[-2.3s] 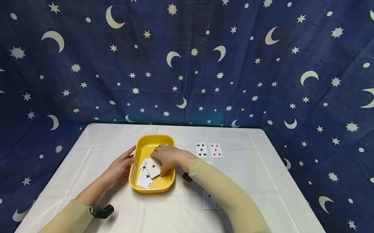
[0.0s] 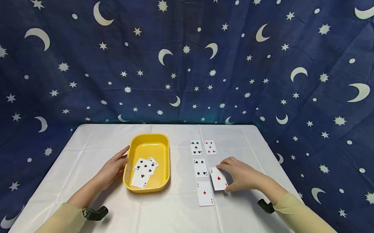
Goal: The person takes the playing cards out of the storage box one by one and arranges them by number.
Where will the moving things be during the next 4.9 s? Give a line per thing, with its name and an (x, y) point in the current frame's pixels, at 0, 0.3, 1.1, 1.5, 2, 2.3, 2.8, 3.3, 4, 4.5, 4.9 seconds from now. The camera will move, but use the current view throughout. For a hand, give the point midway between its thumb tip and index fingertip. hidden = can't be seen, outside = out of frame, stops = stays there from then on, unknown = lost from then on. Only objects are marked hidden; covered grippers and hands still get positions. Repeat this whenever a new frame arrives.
ace of hearts playing card: (219, 179) (223, 188) (224, 191) stops
right hand: (222, 180) (226, 189) (227, 193) (227, 193) (226, 193) (225, 186) (205, 163) (174, 154) (153, 162) (146, 166) (144, 168)

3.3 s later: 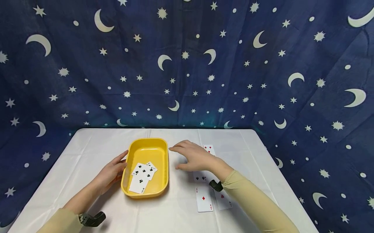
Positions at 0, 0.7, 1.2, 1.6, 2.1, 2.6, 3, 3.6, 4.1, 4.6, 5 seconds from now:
five of spades playing card: (144, 171) (144, 171) (144, 171) (141, 172) (146, 171) (147, 172) (147, 163) (165, 147) (194, 149) (216, 152) (223, 153)
right hand: (173, 158) (151, 166) (144, 171) (143, 172) (147, 172) (149, 174) (148, 164) (167, 148) (196, 150) (219, 153) (226, 154)

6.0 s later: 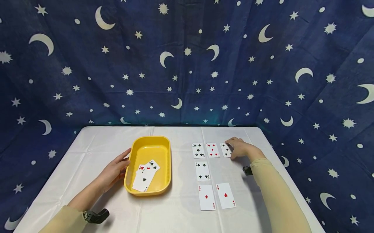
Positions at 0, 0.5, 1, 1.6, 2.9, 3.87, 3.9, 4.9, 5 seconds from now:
ace of clubs playing card: (144, 179) (144, 179) (144, 179) (144, 179) (144, 179) (145, 172) stops
right hand: (230, 151) (230, 151) (226, 143) (195, 142) (153, 180) (148, 176) stops

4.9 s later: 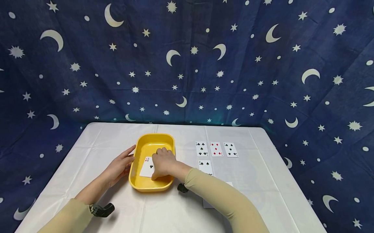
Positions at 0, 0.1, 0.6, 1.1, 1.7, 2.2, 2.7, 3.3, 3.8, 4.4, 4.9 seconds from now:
ace of clubs playing card: (150, 167) (150, 166) (151, 162) (166, 154) (200, 153) (229, 165) (249, 186) (251, 192) (251, 192) stops
right hand: (154, 172) (153, 171) (153, 165) (168, 155) (203, 154) (232, 166) (251, 187) (251, 194) (252, 194) (232, 168) (179, 151)

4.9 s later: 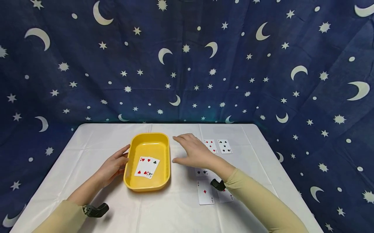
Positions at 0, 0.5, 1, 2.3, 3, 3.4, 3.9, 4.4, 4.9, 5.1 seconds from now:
four of hearts playing card: (144, 166) (144, 166) (143, 167) (143, 166) (150, 155) (172, 148) (201, 151) (216, 160) (218, 165) (217, 165)
right hand: (174, 150) (147, 160) (148, 171) (146, 169) (153, 156) (174, 149) (203, 151) (218, 161) (219, 166) (219, 166)

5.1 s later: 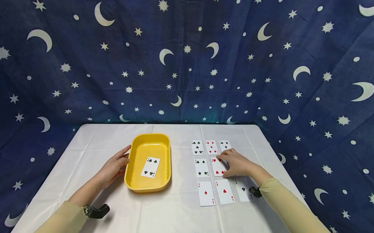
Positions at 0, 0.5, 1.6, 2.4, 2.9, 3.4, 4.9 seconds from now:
right hand: (220, 168) (220, 168) (187, 152) (153, 162) (154, 173) stops

